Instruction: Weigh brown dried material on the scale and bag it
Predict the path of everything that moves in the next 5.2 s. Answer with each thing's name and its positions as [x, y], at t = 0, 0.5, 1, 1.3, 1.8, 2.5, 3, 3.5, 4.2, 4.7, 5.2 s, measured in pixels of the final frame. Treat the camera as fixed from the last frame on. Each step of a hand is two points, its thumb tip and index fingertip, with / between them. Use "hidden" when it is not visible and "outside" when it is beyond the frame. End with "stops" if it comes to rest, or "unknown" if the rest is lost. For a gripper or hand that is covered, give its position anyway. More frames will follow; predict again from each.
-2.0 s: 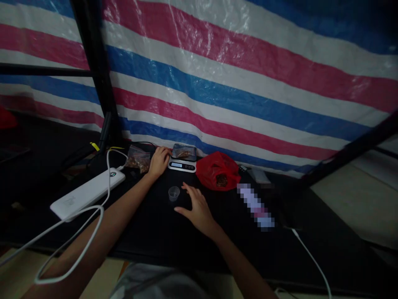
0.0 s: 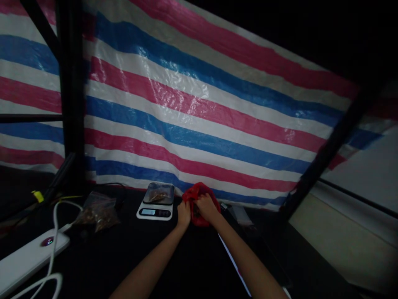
small clear plastic cup: hidden [201, 209] [210, 192] [191, 185] [178, 186] [181, 187] [203, 202] [155, 236] [147, 241] stops
clear zip bag of brown dried material: [159, 194] [159, 194] [161, 192] [163, 191] [168, 194] [168, 193] [160, 194] [156, 195] [156, 195] [156, 193] [149, 194]
right hand: [198, 206]/[194, 205] [200, 212]/[197, 203] [208, 197]/[205, 187] [189, 190]/[188, 182] [180, 189]/[176, 183] [179, 191]/[176, 185] [202, 206]/[201, 198] [152, 248]/[155, 231] [171, 206]/[171, 203] [166, 186]/[165, 188] [156, 182]/[155, 183]

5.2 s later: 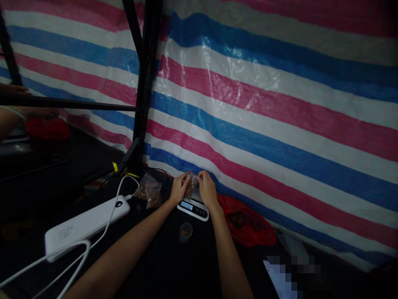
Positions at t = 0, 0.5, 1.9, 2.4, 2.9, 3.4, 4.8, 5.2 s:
clear zip bag of brown dried material: [191, 186] [192, 188] [191, 188] [199, 191] [198, 193] [197, 190] [201, 194] [203, 195]
left hand: [190, 177]/[191, 174] [189, 178]/[190, 183] [185, 177]/[188, 177] [190, 178]/[192, 180] [193, 180]/[193, 181] [190, 180]/[193, 181] [199, 183]/[200, 184] [201, 184]/[202, 185]
right hand: [200, 177]/[198, 177] [195, 182]/[195, 181] [198, 180]/[196, 179] [201, 179]/[200, 179] [202, 184]/[201, 182] [199, 181]/[198, 179] [202, 182]/[201, 181] [203, 184]/[203, 184]

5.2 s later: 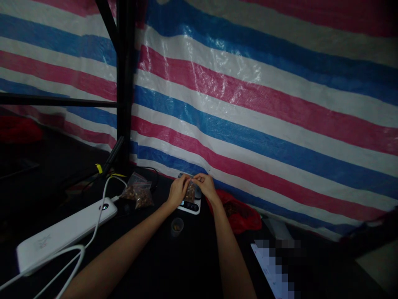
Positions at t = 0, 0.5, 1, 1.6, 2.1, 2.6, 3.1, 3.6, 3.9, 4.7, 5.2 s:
clear zip bag of brown dried material: [191, 190] [191, 191] [160, 174] [152, 182] [146, 188] stops
small clear zip bag: hidden hidden hidden hidden hidden [279, 230] [277, 228] [189, 185] [176, 178] [184, 182] [185, 183]
left hand: [190, 180]/[191, 181] [190, 179]/[192, 181] [159, 162]/[159, 164] [157, 173]/[161, 163] [162, 177]/[165, 171] [169, 183]/[173, 186] [168, 183]/[171, 185] [172, 183]/[175, 186] [177, 184]/[177, 185] [181, 189]/[184, 189] [183, 191]/[184, 191]
right hand: [192, 179]/[192, 180] [196, 181]/[197, 182] [195, 191]/[198, 184] [232, 203]/[230, 202] [261, 207]/[258, 197] [282, 244]/[280, 236] [282, 230]/[283, 230] [202, 181]/[201, 181] [175, 175]/[176, 172] [186, 189]/[182, 185] [186, 190]/[183, 187]

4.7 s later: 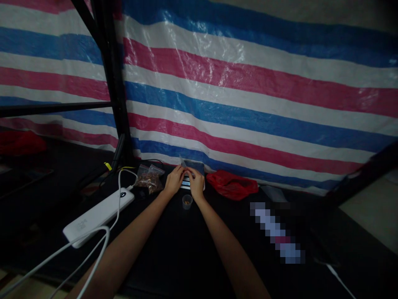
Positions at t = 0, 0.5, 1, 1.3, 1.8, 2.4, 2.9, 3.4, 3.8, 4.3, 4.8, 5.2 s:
small clear plastic cup: [187, 202] [187, 202] [187, 202] [187, 202] [187, 202] [187, 202] [187, 202] [188, 200] [206, 190] [211, 161] [207, 161] [238, 177]
small clear zip bag: [187, 165] [189, 166] [191, 166] [187, 164] [187, 171] [188, 172] [195, 166] [192, 168] [197, 168] [200, 164] [200, 162] [195, 167]
left hand: [186, 172]/[188, 171] [188, 173]/[189, 174] [187, 174]/[186, 175] [186, 173]/[184, 175] [187, 177]/[189, 170] [192, 178]/[191, 166] [197, 170]/[194, 160] [195, 175]/[192, 161] [199, 175]/[200, 164] [206, 167]/[207, 161] [206, 165]/[207, 158] [205, 166]/[203, 153]
right hand: [190, 171]/[186, 168] [190, 172]/[188, 170] [196, 170]/[194, 168] [189, 172]/[187, 170] [194, 171]/[193, 168] [195, 170]/[192, 167] [203, 195]/[200, 185] [186, 208]/[187, 196] [202, 195]/[202, 185] [211, 162]/[206, 153] [210, 159]/[203, 154] [238, 182]/[233, 173]

